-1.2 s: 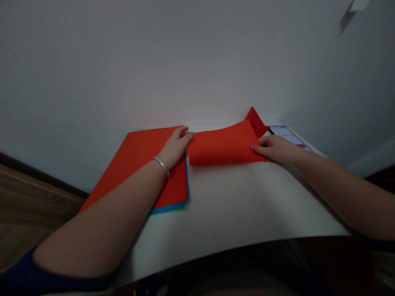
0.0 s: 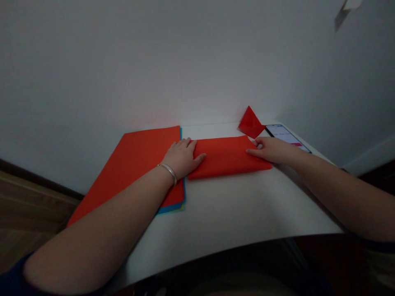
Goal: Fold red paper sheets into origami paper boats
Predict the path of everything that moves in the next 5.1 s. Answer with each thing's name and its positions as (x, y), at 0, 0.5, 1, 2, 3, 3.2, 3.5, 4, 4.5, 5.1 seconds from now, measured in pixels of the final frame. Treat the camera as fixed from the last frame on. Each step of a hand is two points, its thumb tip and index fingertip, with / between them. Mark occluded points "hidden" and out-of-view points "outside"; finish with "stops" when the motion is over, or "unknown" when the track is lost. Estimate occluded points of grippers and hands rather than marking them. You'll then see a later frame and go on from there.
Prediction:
red paper sheet: (226, 157) (229, 162) (230, 161) (232, 159) (234, 162) (234, 160) (233, 161) (230, 160) (229, 159) (233, 162)
left hand: (204, 154)/(196, 142) (202, 154)/(199, 139) (201, 149)/(199, 138) (203, 144)/(203, 137) (204, 142)/(204, 141) (204, 144)/(205, 139) (204, 145)/(205, 139) (201, 142)/(202, 137) (199, 142)/(201, 136) (202, 144)/(205, 140)
right hand: (245, 151)/(256, 154) (248, 150)/(258, 153) (250, 149)/(259, 153) (251, 142)/(260, 142) (252, 136)/(254, 131) (254, 135)/(255, 128) (252, 136)/(249, 132) (249, 140)/(250, 135) (251, 139)/(255, 135) (251, 137)/(253, 137)

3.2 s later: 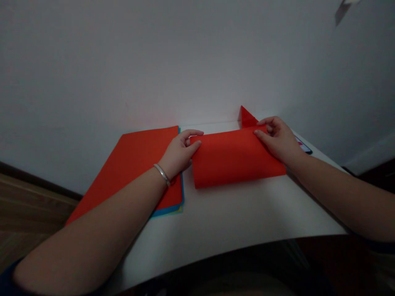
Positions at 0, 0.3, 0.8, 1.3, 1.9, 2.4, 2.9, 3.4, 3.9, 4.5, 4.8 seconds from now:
red paper sheet: (233, 158) (232, 159) (230, 158) (229, 157) (233, 161) (233, 164) (230, 163) (224, 157) stops
left hand: (203, 142)/(204, 136) (202, 143)/(204, 136) (199, 140)/(201, 134) (197, 140)/(200, 133) (201, 142)/(204, 137) (197, 145)/(198, 145) (196, 146)/(206, 145) (195, 144)/(204, 143) (200, 146)/(203, 145) (211, 156)/(203, 145) (210, 155)/(211, 151)
right hand: (254, 132)/(255, 126) (252, 133)/(250, 130) (249, 137)/(250, 133) (251, 136)/(255, 133) (251, 134)/(253, 134) (250, 139)/(249, 139) (244, 142)/(240, 144) (239, 137)/(236, 141) (237, 139)/(235, 141) (231, 153)/(233, 143) (233, 151)/(226, 148)

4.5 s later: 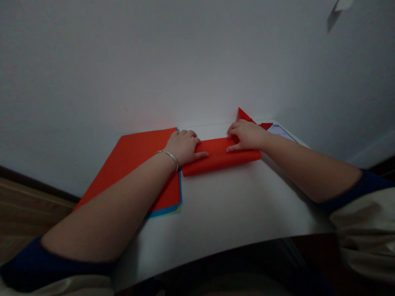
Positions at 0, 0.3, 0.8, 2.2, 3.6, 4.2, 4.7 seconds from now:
left hand: (207, 154)/(200, 144) (206, 153)/(208, 149) (212, 151)/(206, 148) (215, 168)/(204, 147) (204, 170)/(201, 144) (216, 161)/(216, 147) (204, 166)/(207, 150)
right hand: (226, 151)/(228, 142) (228, 150)/(221, 147) (215, 148)/(222, 145) (213, 169)/(219, 149) (218, 166)/(219, 143) (219, 164)/(219, 142) (230, 163)/(234, 144)

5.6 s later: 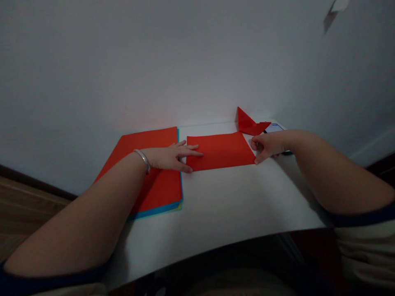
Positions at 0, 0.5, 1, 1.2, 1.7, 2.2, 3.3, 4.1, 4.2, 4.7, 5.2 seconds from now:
red paper sheet: (220, 152) (219, 147) (217, 134) (216, 133) (216, 132) (216, 134) (215, 137) (214, 140) (214, 140) (214, 138) (211, 132)
left hand: (190, 171)/(202, 154) (209, 162)/(203, 154) (208, 151)/(208, 156) (211, 149)/(210, 154) (217, 149)/(215, 149) (213, 146)/(210, 148) (204, 142)/(204, 144) (199, 141)/(200, 142) (200, 141)/(200, 143) (203, 146)/(204, 146) (212, 151)/(211, 150)
right hand: (256, 164)/(256, 153) (237, 160)/(237, 155) (222, 147)/(222, 150) (221, 147)/(223, 150) (222, 146)/(223, 146) (227, 145)/(227, 146) (236, 137)/(236, 137) (243, 132)/(243, 130) (244, 131)/(243, 129) (241, 131)/(237, 128) (220, 149)/(222, 152)

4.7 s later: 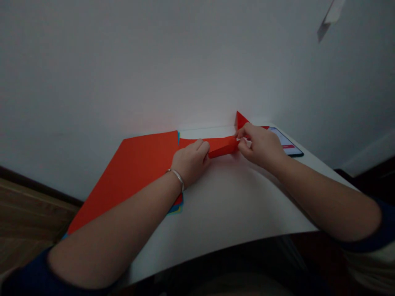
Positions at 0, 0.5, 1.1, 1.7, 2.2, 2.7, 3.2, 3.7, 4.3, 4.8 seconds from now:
left hand: (205, 155)/(206, 154) (214, 159)/(213, 158) (211, 158)/(211, 157) (200, 155)/(200, 156) (191, 153)/(193, 157) (200, 150)/(198, 149) (201, 154)/(201, 157) (204, 154)/(202, 153) (203, 156)/(206, 152) (203, 162)/(205, 149)
right hand: (240, 142)/(237, 139) (221, 158)/(223, 160) (225, 158)/(224, 159) (232, 158)/(232, 160) (233, 159)/(233, 160) (232, 157)/(232, 159) (231, 161)/(225, 158) (229, 158)/(233, 159) (236, 160)/(228, 157) (232, 156)/(234, 156)

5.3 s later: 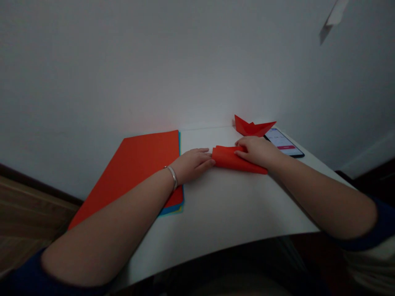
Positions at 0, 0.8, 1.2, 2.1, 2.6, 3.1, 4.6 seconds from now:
red paper sheet: (235, 160) (232, 162) (229, 163) (231, 169) (223, 158) (223, 154) (222, 150)
left hand: (213, 162)/(218, 165) (214, 158)/(205, 167) (214, 161)/(213, 152) (211, 161)/(210, 153) (202, 142)/(200, 144) (203, 141)/(201, 137) (200, 140)/(196, 136)
right hand: (235, 151)/(237, 150) (237, 153)/(241, 153) (236, 152)/(238, 151) (231, 152)/(237, 151) (230, 144)/(234, 140) (234, 140)/(237, 139) (236, 137)/(242, 135)

